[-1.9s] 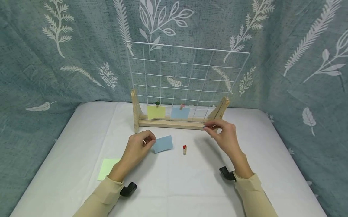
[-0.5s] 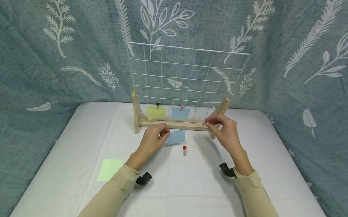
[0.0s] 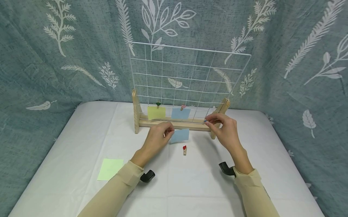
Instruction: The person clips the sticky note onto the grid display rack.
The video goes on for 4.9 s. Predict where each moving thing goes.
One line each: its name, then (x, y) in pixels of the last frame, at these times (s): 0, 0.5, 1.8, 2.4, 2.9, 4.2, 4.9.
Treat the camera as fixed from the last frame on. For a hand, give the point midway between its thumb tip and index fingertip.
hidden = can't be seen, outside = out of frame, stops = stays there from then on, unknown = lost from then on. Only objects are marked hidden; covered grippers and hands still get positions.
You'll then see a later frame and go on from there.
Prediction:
blue sticky note: (179, 136) (182, 135) (194, 129) (197, 126) (199, 124) (201, 118) (202, 117)
small clothespin with blue decoration: (206, 121) (205, 120) (205, 118) (207, 115) (210, 114) (210, 112) (209, 111)
left hand: (177, 131) (180, 130) (192, 124) (195, 122) (196, 119) (200, 113) (200, 113)
right hand: (209, 120) (208, 119) (209, 117) (211, 115) (214, 114) stops

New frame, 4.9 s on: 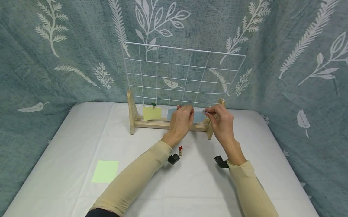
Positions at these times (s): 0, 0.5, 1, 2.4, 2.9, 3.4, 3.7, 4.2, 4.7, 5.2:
left hand: (196, 113) (197, 113) (198, 113) (195, 113) (192, 117) (187, 121) (184, 123) (178, 126) (175, 131) (167, 137)
right hand: (209, 112) (207, 112) (206, 111) (209, 111) (197, 123) (191, 130) (188, 133) (184, 139) (183, 144) (183, 147)

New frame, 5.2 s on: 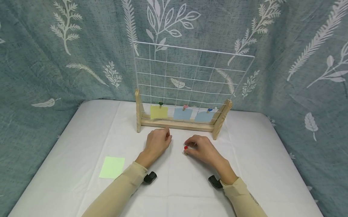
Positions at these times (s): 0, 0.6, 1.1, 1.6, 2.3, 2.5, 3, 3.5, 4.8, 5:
light green sticky note: (112, 168) (112, 168) (112, 168) (112, 168) (112, 168) (112, 168) (112, 168) (112, 168) (116, 164) (120, 162)
left hand: (173, 136) (166, 139) (161, 143) (159, 145) (146, 142) (142, 142) (130, 146) (121, 153) (117, 153) (120, 152)

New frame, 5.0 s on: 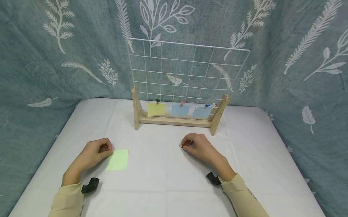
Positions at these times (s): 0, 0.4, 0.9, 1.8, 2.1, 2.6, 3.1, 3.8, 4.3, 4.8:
light green sticky note: (117, 160) (126, 155) (130, 152) (141, 142) (145, 141) (147, 136) (151, 130) (165, 118) (173, 111) (178, 104)
small clothespin with red heart: (183, 146) (183, 142) (184, 139) (191, 132) (192, 128) (193, 124) (192, 119) (196, 110) (195, 105) (194, 100)
left hand: (118, 150) (125, 145) (128, 144) (140, 134) (144, 132) (147, 127) (151, 122) (163, 111) (169, 104) (174, 97)
right hand: (186, 145) (186, 141) (188, 138) (194, 129) (196, 126) (198, 122) (197, 117) (200, 108) (200, 104) (198, 98)

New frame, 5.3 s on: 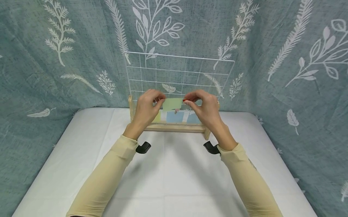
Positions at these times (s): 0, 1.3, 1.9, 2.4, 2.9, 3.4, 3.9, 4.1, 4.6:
light green sticky note: (172, 104) (176, 94) (176, 92) stops
small clothespin with red heart: (184, 101) (184, 87) (182, 84) (180, 83) (178, 82) stops
left hand: (169, 99) (172, 88) (172, 86) stops
right hand: (189, 100) (189, 86) (187, 84) (185, 82) (182, 81) stops

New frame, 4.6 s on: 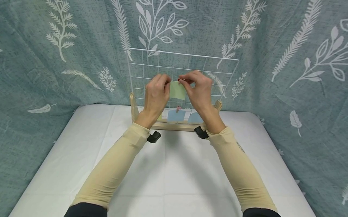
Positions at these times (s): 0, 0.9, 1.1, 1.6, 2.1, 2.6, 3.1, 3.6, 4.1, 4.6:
left hand: (174, 84) (173, 84) (172, 84) (171, 84) (168, 86) (167, 89) (166, 92) (166, 96) (162, 100) (161, 105)
right hand: (183, 80) (187, 81) (188, 82) (189, 83) (192, 85) (194, 92) (197, 97) (200, 103) (201, 111) (202, 116)

